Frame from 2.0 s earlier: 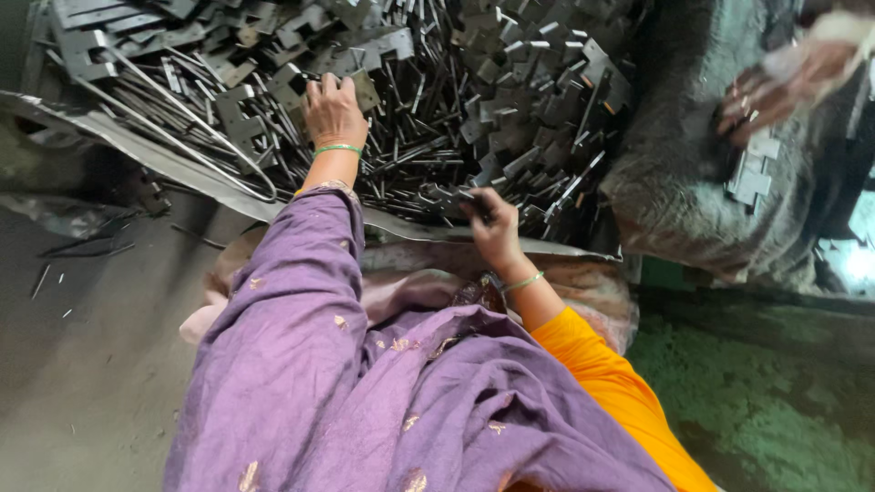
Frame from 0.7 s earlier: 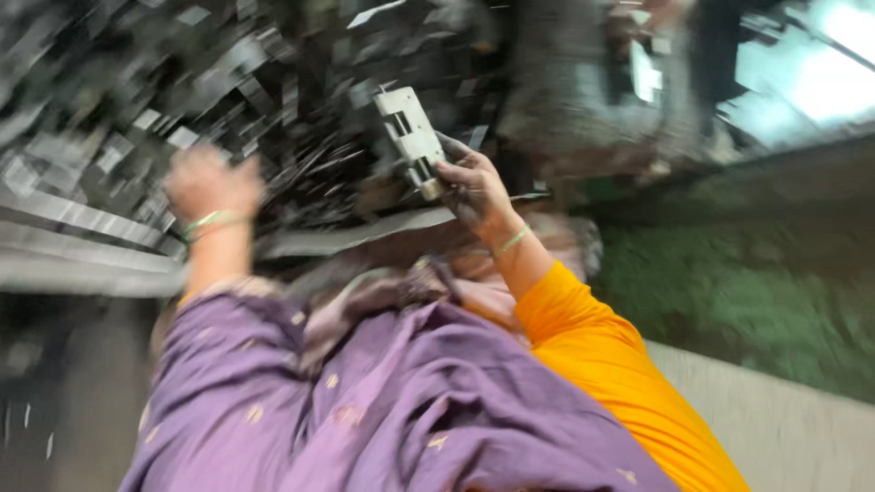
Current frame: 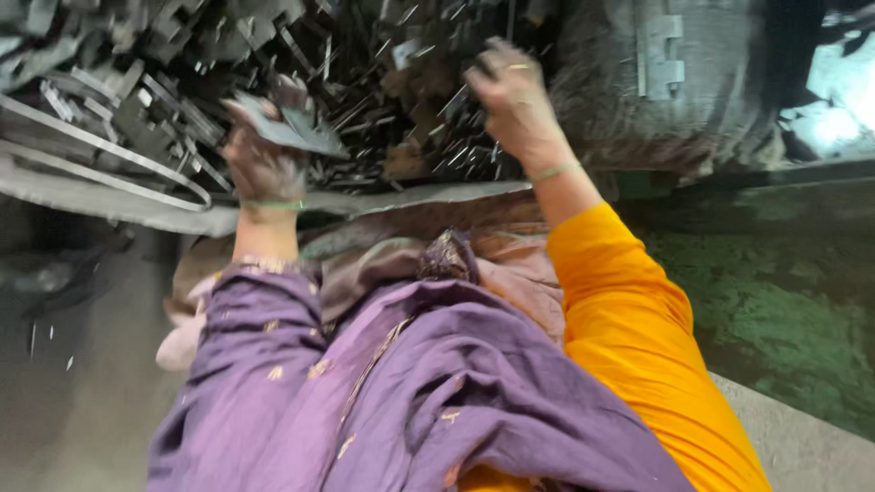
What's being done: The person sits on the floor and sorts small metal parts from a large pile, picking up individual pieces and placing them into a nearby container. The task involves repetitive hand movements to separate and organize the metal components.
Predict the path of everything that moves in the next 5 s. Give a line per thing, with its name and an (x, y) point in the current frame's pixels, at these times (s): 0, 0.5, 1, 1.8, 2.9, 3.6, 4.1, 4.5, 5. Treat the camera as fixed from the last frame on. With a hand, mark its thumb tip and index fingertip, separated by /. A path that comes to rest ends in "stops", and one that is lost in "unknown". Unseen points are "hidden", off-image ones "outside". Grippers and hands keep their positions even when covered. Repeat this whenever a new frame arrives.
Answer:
notched metal hinge leaf: (290, 128) (332, 100) (319, 110) (317, 131) (697, 14) (713, 41) stops
notched metal hinge leaf: hidden (438, 74) (454, 98) (323, 119) (691, 14) (707, 41) stops
notched metal hinge leaf: hidden hidden hidden hidden (177, 105) (361, 156) (114, 95) (314, 100) (191, 86)
notched metal hinge leaf: hidden hidden hidden hidden hidden hidden (422, 117) (449, 127) (481, 123)
left hand: (239, 105)/(266, 105) (319, 119)/(317, 102) (330, 130)/(322, 115) (331, 123)/(336, 120) (179, 119)/(154, 99) (358, 158)/(354, 154) (190, 81)/(171, 58) (316, 107)/(310, 101) (231, 96)/(220, 98)
right hand: (500, 99)/(479, 74) (463, 98)/(456, 100) (481, 53)/(478, 52) (361, 166)/(336, 120) (677, 19)/outside (490, 98)/(478, 95) (443, 115)/(441, 102) (497, 98)/(498, 95) (502, 103)/(486, 96)

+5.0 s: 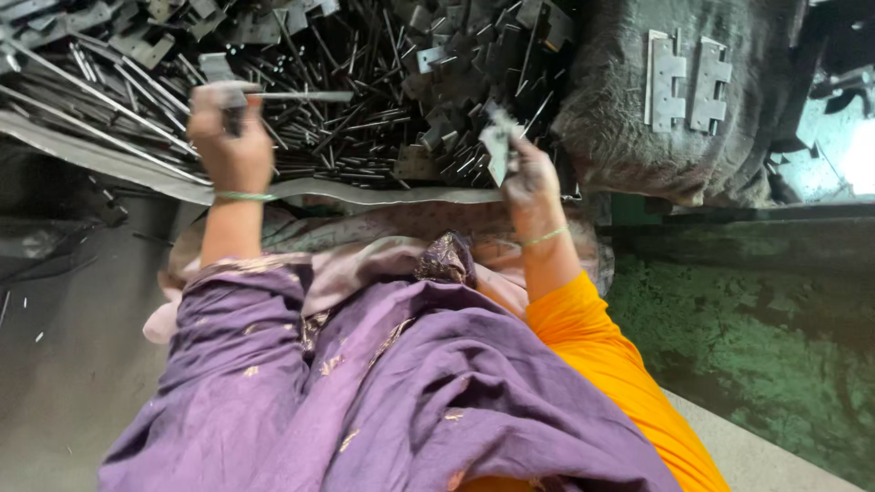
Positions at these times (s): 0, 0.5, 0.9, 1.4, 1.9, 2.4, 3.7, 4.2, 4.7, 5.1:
U-shaped metal rake tool: (96, 112) (96, 112) (96, 112) (96, 112) (96, 112) (96, 112) (190, 123) outside outside outside
notched metal hinge leaf: (221, 85) (379, 167) (445, 138) (688, 52) (669, 65) (646, 80) hidden hidden hidden hidden
notched metal hinge leaf: (498, 145) (459, 143) (450, 137) (687, 47) (665, 62) (640, 79) hidden hidden hidden hidden
thin metal hinge pin: (294, 96) (402, 169) (443, 128) (510, 111) (572, 95) (631, 80) hidden hidden hidden hidden
left hand: (254, 97)/(243, 98) (380, 150)/(397, 145) (403, 147)/(429, 144) (325, 148)/(297, 121) (317, 153)/(297, 132) (288, 142)/(247, 112) (369, 211)/(352, 155) (191, 100)/(134, 68) (146, 106)/(107, 76) (158, 108)/(107, 81)
right hand: (518, 127)/(502, 119) (452, 183)/(431, 147) (458, 192)/(448, 142) (667, 79)/(686, 34) (479, 166)/(475, 144) (475, 138)/(475, 130) (373, 137)/(329, 134) (309, 69)/(273, 0) outside outside

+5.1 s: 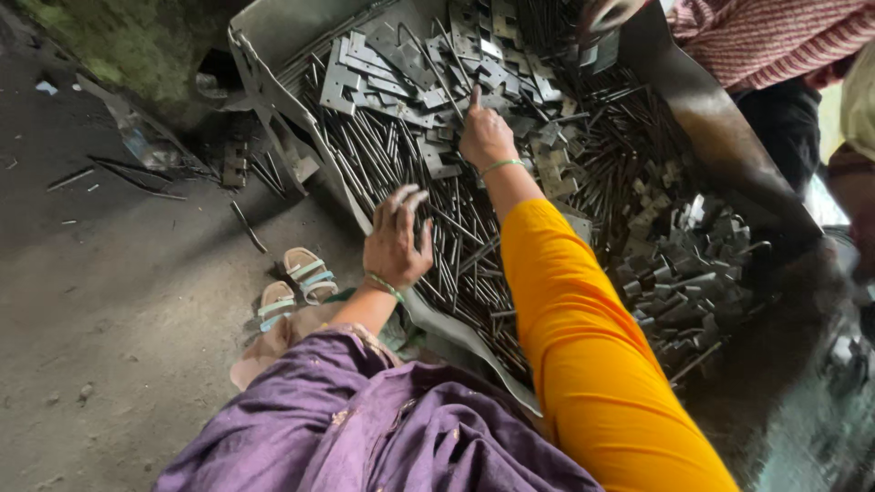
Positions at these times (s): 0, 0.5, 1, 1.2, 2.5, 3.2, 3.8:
U-shaped metal rake tool: (442, 66) (514, 181) (571, 348) (602, 335) (551, 323) (533, 167) (562, 291)
left hand: (427, 220)/(424, 192) (427, 218)/(421, 191) (433, 220)/(421, 193) (433, 221)/(420, 194) (462, 231)/(435, 193) (450, 227)/(425, 198) (447, 225)/(426, 195)
right hand: (478, 132)/(484, 85) (569, 257)/(568, 205) (599, 430)/(614, 373) (630, 416)/(648, 376) (614, 403)/(604, 345) (564, 228)/(571, 193) (600, 392)/(610, 338)

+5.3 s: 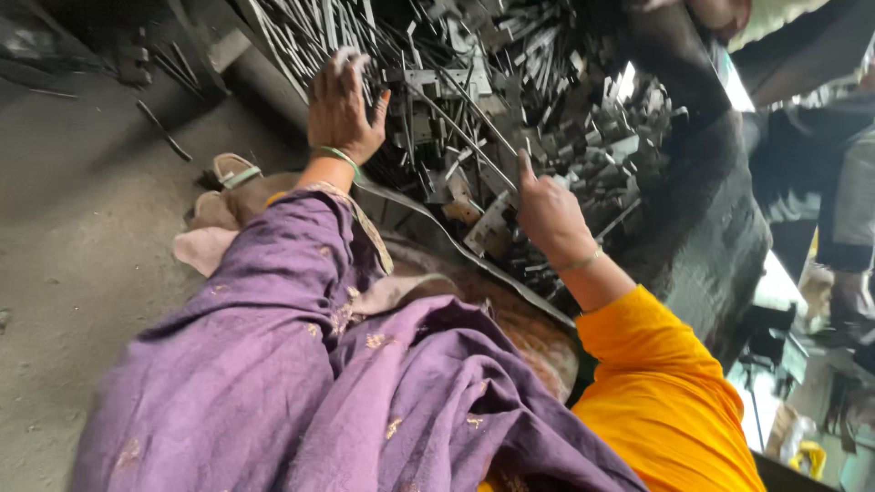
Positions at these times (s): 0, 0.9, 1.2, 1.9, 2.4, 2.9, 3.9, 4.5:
U-shaped metal rake tool: (468, 123) (548, 133) (323, 10) (337, 81) stops
notched metal hinge leaf: hidden hidden hidden hidden hidden (474, 173) (398, 172) (359, 108)
notched metal hinge leaf: hidden hidden hidden hidden hidden (542, 283) (554, 265) (581, 277)
left hand: (384, 97)/(363, 59) (410, 143)/(393, 110) (396, 148)/(389, 129) (394, 156)/(387, 146) (411, 201)/(402, 168) (413, 180)/(423, 163) (365, 172)/(352, 157) (340, 107)/(327, 100)
right hand: (534, 202)/(529, 152) (527, 220)/(552, 194) (378, 123)/(402, 76) (514, 236)/(535, 217) (516, 269)/(527, 249) (511, 285)/(519, 271) (528, 271)/(553, 256) (564, 279)/(562, 278)

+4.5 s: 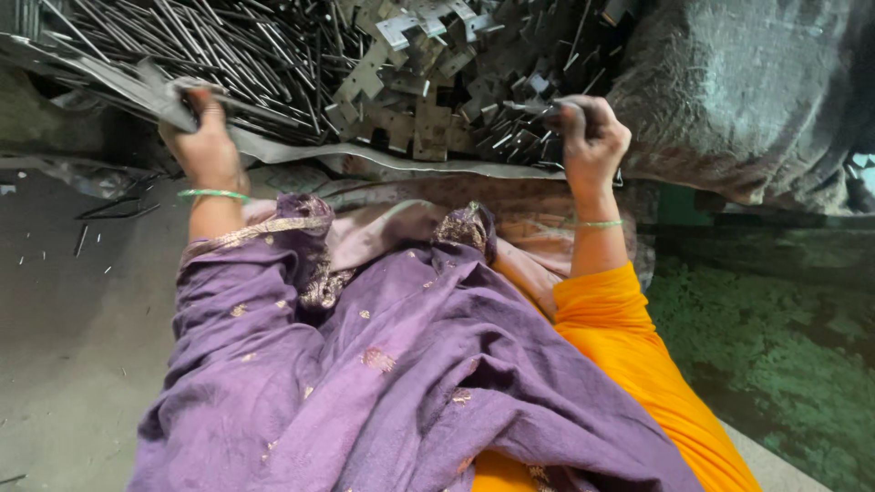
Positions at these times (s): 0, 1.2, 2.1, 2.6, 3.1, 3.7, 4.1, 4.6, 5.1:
notched metal hinge leaf: (167, 96) (789, 83) (726, 42) (726, 42) hidden hidden hidden hidden hidden
notched metal hinge leaf: (547, 109) (783, 82) (719, 43) (719, 43) hidden hidden hidden hidden hidden
notched metal hinge leaf: hidden hidden (218, 46) (307, 61) (247, 98) (215, 100) (413, 114) (414, 145) (719, 44)
notched metal hinge leaf: hidden hidden (479, 119) (510, 117) (339, 55) (441, 78) (473, 100) (437, 144) (714, 46)
left hand: (208, 89)/(198, 89) (377, 96)/(348, 53) (224, 96)/(194, 48) (331, 74)/(321, 56) (273, 103)/(274, 87) (261, 118)/(210, 42) (425, 105)/(436, 88) (417, 119)/(451, 110) (384, 68)/(334, 37)
right hand: (569, 108)/(565, 109) (746, 76)/(740, 67) (517, 122)/(508, 115) (527, 142)/(535, 97) (373, 75)/(350, 51) (470, 113)/(467, 93) (479, 130)/(480, 108) (477, 176)/(457, 150) (674, 55)/(691, 27)

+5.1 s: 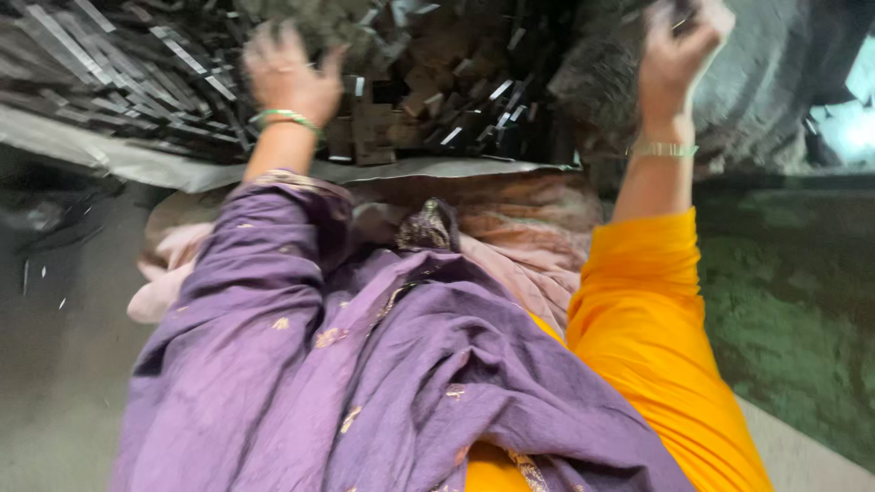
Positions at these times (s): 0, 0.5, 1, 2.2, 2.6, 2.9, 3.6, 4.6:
notched metal hinge leaf: (680, 14) (698, 14) (698, 14) (698, 14) (698, 14) hidden hidden hidden
notched metal hinge leaf: hidden (366, 40) (187, 48) (339, 127) (366, 101) (538, 16) (693, 10) hidden
notched metal hinge leaf: hidden hidden (467, 75) (447, 99) (379, 109) (533, 29) (685, 11) hidden
notched metal hinge leaf: hidden hidden hidden hidden hidden hidden (319, 12) outside
left hand: (347, 51)/(291, 20) (340, 56)/(331, 45) outside (350, 122)/(374, 106) (380, 94)/(409, 95) (389, 33)/(354, 8) outside (308, 26)/outside
right hand: (637, 27)/outside (534, 108)/(515, 96) (504, 75)/(503, 64) (445, 134)/(423, 126) (415, 171)/(382, 116) (563, 66)/(571, 24) (457, 90)/(426, 52) (516, 98)/(533, 63)

